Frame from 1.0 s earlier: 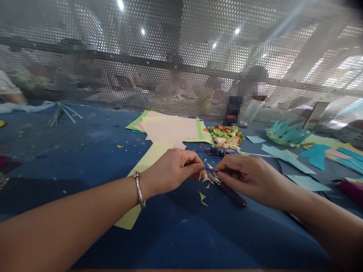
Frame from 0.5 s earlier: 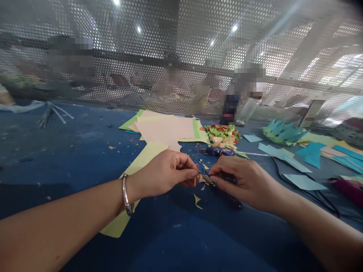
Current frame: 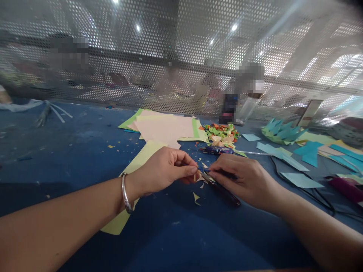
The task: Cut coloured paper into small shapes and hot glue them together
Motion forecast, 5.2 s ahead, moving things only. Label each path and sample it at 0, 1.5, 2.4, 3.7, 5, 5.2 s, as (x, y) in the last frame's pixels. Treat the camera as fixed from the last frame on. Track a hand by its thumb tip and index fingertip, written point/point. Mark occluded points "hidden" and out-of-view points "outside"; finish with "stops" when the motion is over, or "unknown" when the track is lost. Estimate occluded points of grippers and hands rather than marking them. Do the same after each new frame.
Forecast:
thin blue paintbrush: (223, 173) (225, 174) (227, 164) (238, 159) stops
small yellow paper strip: (195, 178) (196, 177) (191, 172) (200, 171) (202, 174) (201, 175)
left hand: (204, 169)/(201, 173) (202, 167)/(196, 179) (195, 162)/(191, 173) (204, 162)/(201, 172) (207, 166)/(201, 174) (207, 168)/(202, 174)
right hand: (214, 173)/(211, 177) (215, 174)/(212, 179) (221, 167)/(217, 163) (221, 156)/(219, 165) (223, 158)/(219, 170) (223, 160)/(220, 171)

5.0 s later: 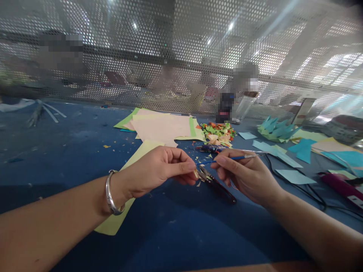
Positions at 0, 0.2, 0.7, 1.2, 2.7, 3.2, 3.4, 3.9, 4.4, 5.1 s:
left hand: (201, 166)/(196, 174) (201, 167)/(196, 174) (202, 173)/(195, 171) (197, 159)/(197, 174) (200, 167)/(195, 173) (200, 170)/(194, 174) (199, 170)/(194, 173) (200, 164)/(197, 173) stops
right hand: (217, 158)/(214, 169) (217, 159)/(214, 170) (212, 163)/(213, 174) (214, 163)/(214, 173) (215, 161)/(213, 173) (212, 163)/(212, 174) (213, 163)/(212, 174) (213, 163)/(213, 173) (214, 161)/(212, 174) (216, 160)/(213, 177)

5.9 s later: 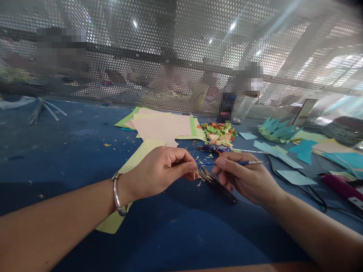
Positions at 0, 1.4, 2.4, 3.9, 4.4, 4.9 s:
thin blue paintbrush: (230, 163) (230, 165) (230, 170) (230, 172) (228, 173) (230, 169)
left hand: (201, 167)/(197, 175) (202, 173)/(197, 173) (201, 174)/(196, 176) (201, 179)/(195, 175) (201, 185)/(194, 178) (200, 178)/(197, 174)
right hand: (215, 160)/(214, 173) (212, 165)/(213, 175) (212, 172)/(214, 179) (212, 174)/(213, 182) (211, 175)/(215, 184) (213, 171)/(215, 179)

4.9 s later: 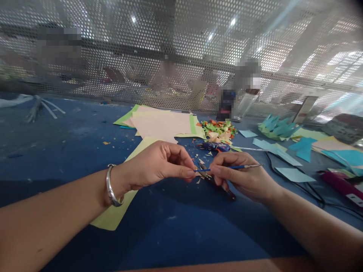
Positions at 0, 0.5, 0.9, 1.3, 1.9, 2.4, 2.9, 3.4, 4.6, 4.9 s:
thin blue paintbrush: (228, 168) (247, 152) (244, 154) (235, 143) (251, 164) (250, 166) (249, 166) (252, 167) (244, 201) (242, 202)
small yellow paper strip: (193, 171) (189, 167) (186, 165) (188, 166) (190, 163) (190, 164) (190, 164) (191, 165) (192, 157) (194, 158)
left hand: (198, 176)/(194, 172) (192, 163)/(186, 162) (189, 163)/(190, 165) (190, 162)/(193, 163) (195, 167)/(193, 157) (196, 167)/(194, 157) (195, 168)/(193, 158) (197, 168)/(194, 157) (196, 161)/(191, 145) (196, 162)/(190, 147)
right hand: (210, 169)/(213, 177) (227, 152)/(231, 161) (226, 158)/(237, 165) (219, 155)/(229, 166) (220, 164)/(218, 169) (217, 164)/(216, 171) (218, 166)/(217, 172) (217, 167)/(215, 171) (211, 177)/(210, 177) (211, 176)/(211, 179)

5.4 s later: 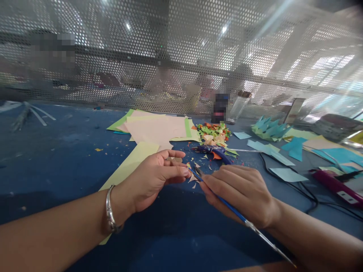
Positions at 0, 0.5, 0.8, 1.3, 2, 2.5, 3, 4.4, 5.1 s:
thin blue paintbrush: (237, 214) (235, 217) (234, 215) (228, 175) hidden hidden (193, 156) stops
small yellow paper strip: (188, 165) (185, 167) (187, 164) (183, 163) (188, 170) (190, 171) (187, 174) (188, 162) (189, 164)
small peach paper cutout: (192, 177) (192, 177) (192, 177) (192, 177) (192, 177) (192, 177) (192, 177) (191, 163) (192, 167)
left hand: (191, 169)/(185, 156) (190, 169)/(186, 159) (190, 165)/(185, 157) (188, 164)/(185, 159) (193, 170)/(188, 161) (195, 173)/(190, 163) (192, 177)/(188, 169) (198, 165)/(183, 166) (197, 168)/(182, 171)
right hand: (206, 186)/(208, 192) (205, 189)/(209, 197) (205, 189)/(210, 197) (218, 171)/(227, 184) (197, 172)/(194, 169) (197, 175)/(192, 175) (199, 172)/(196, 172) (193, 168)/(193, 166) (194, 169)/(193, 167)

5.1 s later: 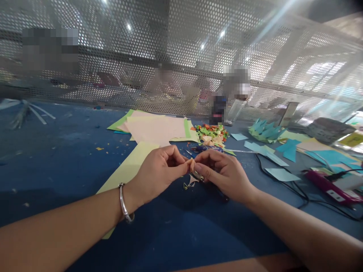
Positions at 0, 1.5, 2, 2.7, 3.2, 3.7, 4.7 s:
small peach paper cutout: (192, 165) (192, 173) (191, 177) (188, 193) (192, 178) (197, 169) (198, 169)
left hand: (197, 165)/(183, 168) (194, 171)/(188, 171) (193, 174)/(189, 174) (190, 187)/(189, 187) (190, 166)/(190, 166) (193, 170)/(194, 171) (190, 171)/(194, 172)
right hand: (194, 166)/(193, 165) (194, 174)/(192, 176) (196, 178)/(191, 180) (194, 192)/(188, 191) (197, 180)/(191, 177) (201, 172)/(196, 170) (201, 172)/(195, 169)

